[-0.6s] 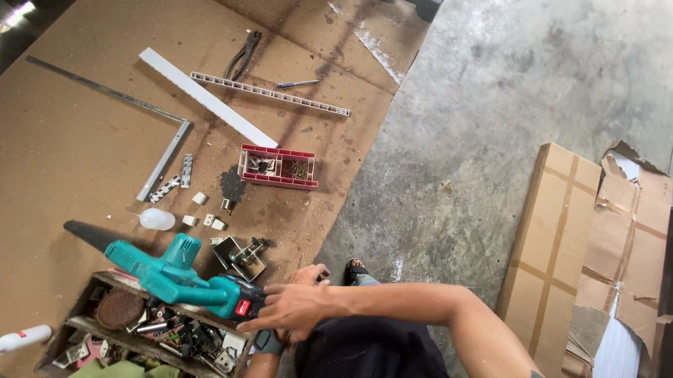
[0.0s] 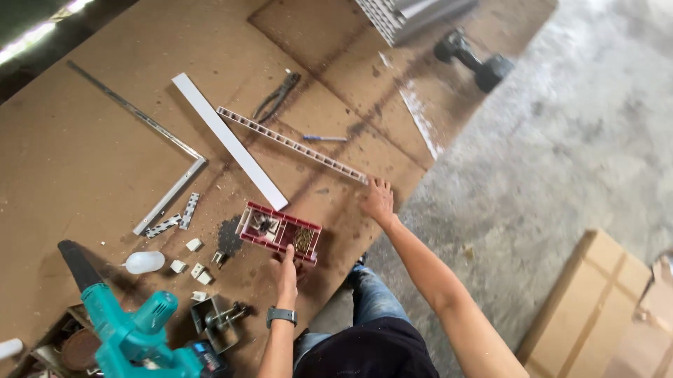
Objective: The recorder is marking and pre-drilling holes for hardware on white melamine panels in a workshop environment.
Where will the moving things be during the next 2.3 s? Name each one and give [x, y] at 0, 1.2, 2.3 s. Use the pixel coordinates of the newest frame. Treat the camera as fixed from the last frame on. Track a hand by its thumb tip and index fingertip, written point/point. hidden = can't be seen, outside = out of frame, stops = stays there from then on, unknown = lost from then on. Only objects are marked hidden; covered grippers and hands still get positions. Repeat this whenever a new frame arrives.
red compartment screw tray: [279, 233] [294, 239] [290, 197]
white ribbed hollow panel strip: [293, 145] [267, 100] [280, 133]
flat white panel strip: [229, 141] [262, 115] [277, 138]
left hand: [290, 248]/[281, 253] [305, 256]/[299, 256] [272, 279]/[248, 288]
right hand: [357, 197]/[367, 176] [308, 176]/[311, 142] [341, 191]/[337, 169]

